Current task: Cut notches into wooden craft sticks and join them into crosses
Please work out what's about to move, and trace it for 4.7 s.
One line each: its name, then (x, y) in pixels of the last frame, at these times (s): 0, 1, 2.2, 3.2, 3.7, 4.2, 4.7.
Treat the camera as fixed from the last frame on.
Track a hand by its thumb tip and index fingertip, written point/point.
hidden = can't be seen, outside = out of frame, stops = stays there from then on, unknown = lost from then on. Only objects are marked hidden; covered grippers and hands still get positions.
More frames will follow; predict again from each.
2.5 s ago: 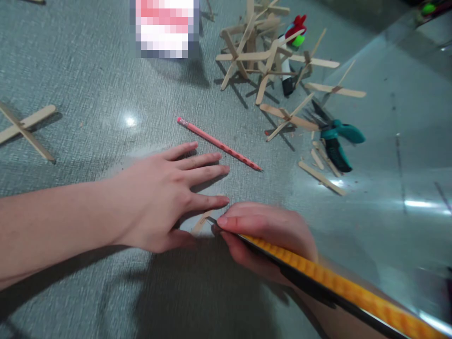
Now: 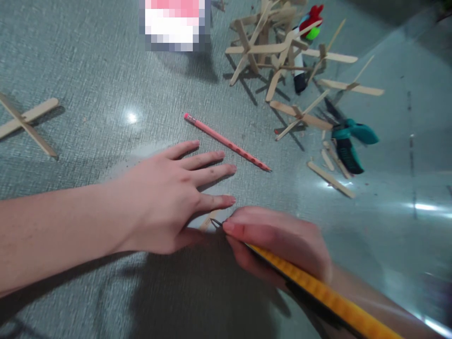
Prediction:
yellow utility knife: (321, 297) (301, 307) (288, 304) (291, 302) (292, 301) (368, 299) (402, 315)
notched wooden craft stick: (208, 221) hidden (209, 221) (209, 220) (209, 221) (220, 209) (216, 219)
right hand: (229, 241)/(233, 258) (219, 235)/(254, 287) (216, 235)/(245, 285) unknown

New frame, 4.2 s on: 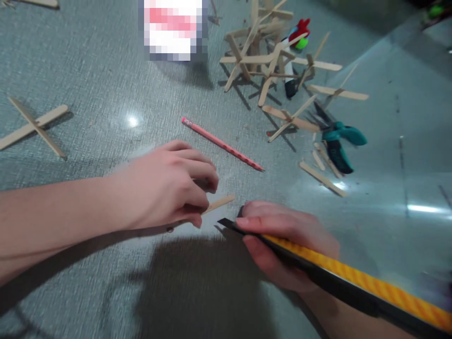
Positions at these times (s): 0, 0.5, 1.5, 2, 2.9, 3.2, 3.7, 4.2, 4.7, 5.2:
yellow utility knife: (339, 278) (366, 289) (303, 289) (306, 285) (312, 277) (312, 277) (298, 286) (314, 276) (304, 272) (291, 280)
notched wooden craft stick: (215, 205) (212, 215) stops
left hand: (210, 216)/(202, 215) (209, 203)/(203, 212) (208, 202)/(202, 211) (207, 201)/(202, 212) (207, 201)/(203, 213) (208, 201)/(202, 212) (204, 202)/(201, 213) (206, 201)/(198, 212) (205, 202)/(199, 212) (201, 201)/(200, 210)
right hand: (240, 234)/(235, 233) (235, 230)/(236, 234) (225, 231)/(219, 240) unknown

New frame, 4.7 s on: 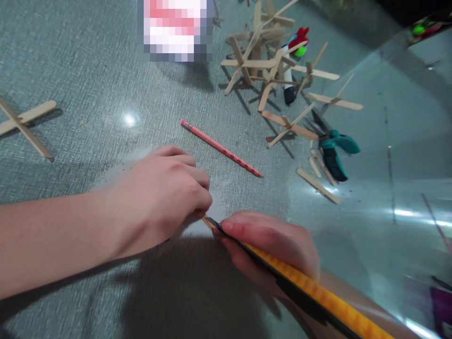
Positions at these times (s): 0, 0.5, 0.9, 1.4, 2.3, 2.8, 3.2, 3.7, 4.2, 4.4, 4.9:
yellow utility knife: (311, 292) (296, 298) (298, 299) (311, 294) (328, 294) (315, 292) (299, 296) (296, 297) (312, 296) (311, 293) (308, 294)
right hand: (226, 239)/(223, 240) (227, 240)/(218, 259) (229, 246)/(229, 270) (226, 239)/(220, 237) (229, 244)/(227, 245) (223, 238)/(220, 240) (227, 244)/(220, 252) (228, 247)/(219, 254) (226, 242)/(224, 247) (224, 237)/(222, 242) (225, 242)/(222, 248)

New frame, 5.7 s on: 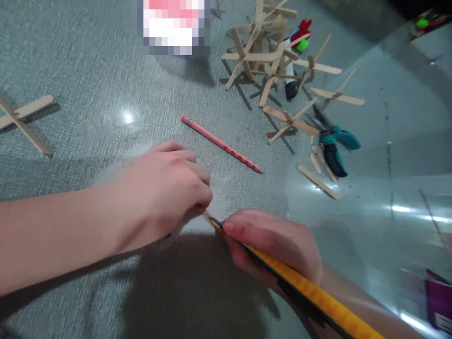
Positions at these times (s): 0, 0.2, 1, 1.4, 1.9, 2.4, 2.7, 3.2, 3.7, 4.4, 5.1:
yellow utility knife: (307, 292) (313, 286) (299, 289) (325, 281) (307, 304) (312, 317) (283, 315) (375, 333) (232, 210) (233, 215) (233, 215)
notched wooden craft stick: (208, 217) (208, 217) (207, 216) (210, 220) (210, 220) (209, 219) (209, 217) (215, 227) (200, 158) outside outside
wooden craft stick: (21, 113) (21, 113) (21, 113) (21, 113) (21, 113) (21, 113) (21, 113) (21, 113) (21, 113) outside (88, 203)
wooden craft stick: (20, 123) (20, 123) (20, 123) (20, 123) (20, 123) (20, 123) (20, 123) (20, 123) (20, 123) (38, 120) (87, 190)
left hand: (199, 201)/(198, 214) (201, 203)/(197, 215) (200, 202)/(198, 214) (205, 202)/(198, 211) (206, 205)/(202, 212) (199, 205)/(199, 213) (197, 206)/(196, 213) (207, 209)/(198, 209) (167, 169)/(183, 170) outside (24, 179)/(26, 146)
right hand: (228, 242)/(227, 256) (228, 236)/(223, 240) (227, 241)/(226, 259) (238, 235)/(236, 235) (229, 243)/(221, 247) (226, 243)/(216, 249) (219, 244)/(208, 251) (280, 228)/(278, 224) (274, 216)/(257, 209) (24, 152)/(39, 126) (117, 218)/(109, 203)

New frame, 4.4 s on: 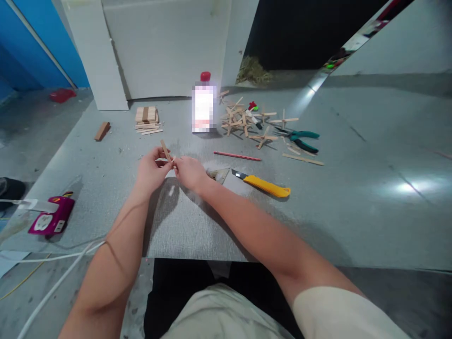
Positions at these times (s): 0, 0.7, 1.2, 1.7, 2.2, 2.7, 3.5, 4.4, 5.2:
notched wooden craft stick: (166, 152) (187, 162) (184, 159) (187, 166) (193, 170) (197, 172) (197, 171) (203, 171) (200, 170)
wooden craft stick: (167, 161) (199, 181) (199, 181) (199, 184) (201, 176) (202, 171) (203, 163) stops
wooden craft stick: (173, 163) (196, 180) (200, 179) (196, 179) (203, 171) (203, 170) stops
left hand: (175, 161)/(171, 153) (194, 168)/(191, 162) (189, 163)/(187, 160) (191, 165)/(189, 162) (200, 169)/(196, 167) (203, 170)/(199, 168) (204, 170)/(200, 166) (209, 173)/(206, 166) (206, 169)/(202, 163)
right hand: (171, 173)/(173, 165) (210, 187)/(203, 185) (206, 189)/(204, 179) (200, 188)/(198, 177) (203, 182)/(202, 172) unknown

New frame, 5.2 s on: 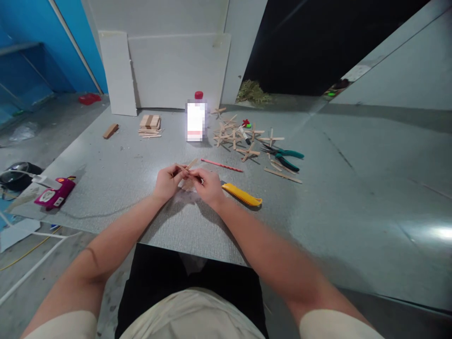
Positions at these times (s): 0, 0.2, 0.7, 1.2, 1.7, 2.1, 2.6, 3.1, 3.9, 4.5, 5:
yellow utility knife: (240, 194) (240, 194) (240, 194) (240, 194) (240, 194) (240, 194) (240, 194) (240, 194) (238, 184) (254, 162) (253, 180)
notched wooden craft stick: (183, 171) (184, 173) (177, 173) (171, 173) hidden hidden hidden hidden (174, 173) stops
wooden craft stick: (191, 166) (196, 171) (207, 177) (210, 173) (181, 165) (184, 165) (188, 165) (189, 165) (214, 186) (221, 203) (223, 201)
wooden craft stick: (188, 171) (194, 173) (206, 163) (210, 163) (187, 169) (189, 174) (189, 174) (190, 176) hidden hidden (251, 172)
right hand: (184, 179)/(185, 171) (189, 173)/(190, 166) (209, 157)/(210, 152) (211, 157)/(210, 156) (189, 172)/(191, 167) (184, 178)/(186, 174) (183, 178)/(185, 174) (182, 178)/(184, 174) (234, 200)/(234, 190) (265, 180)/(250, 175) (250, 201)/(242, 191)

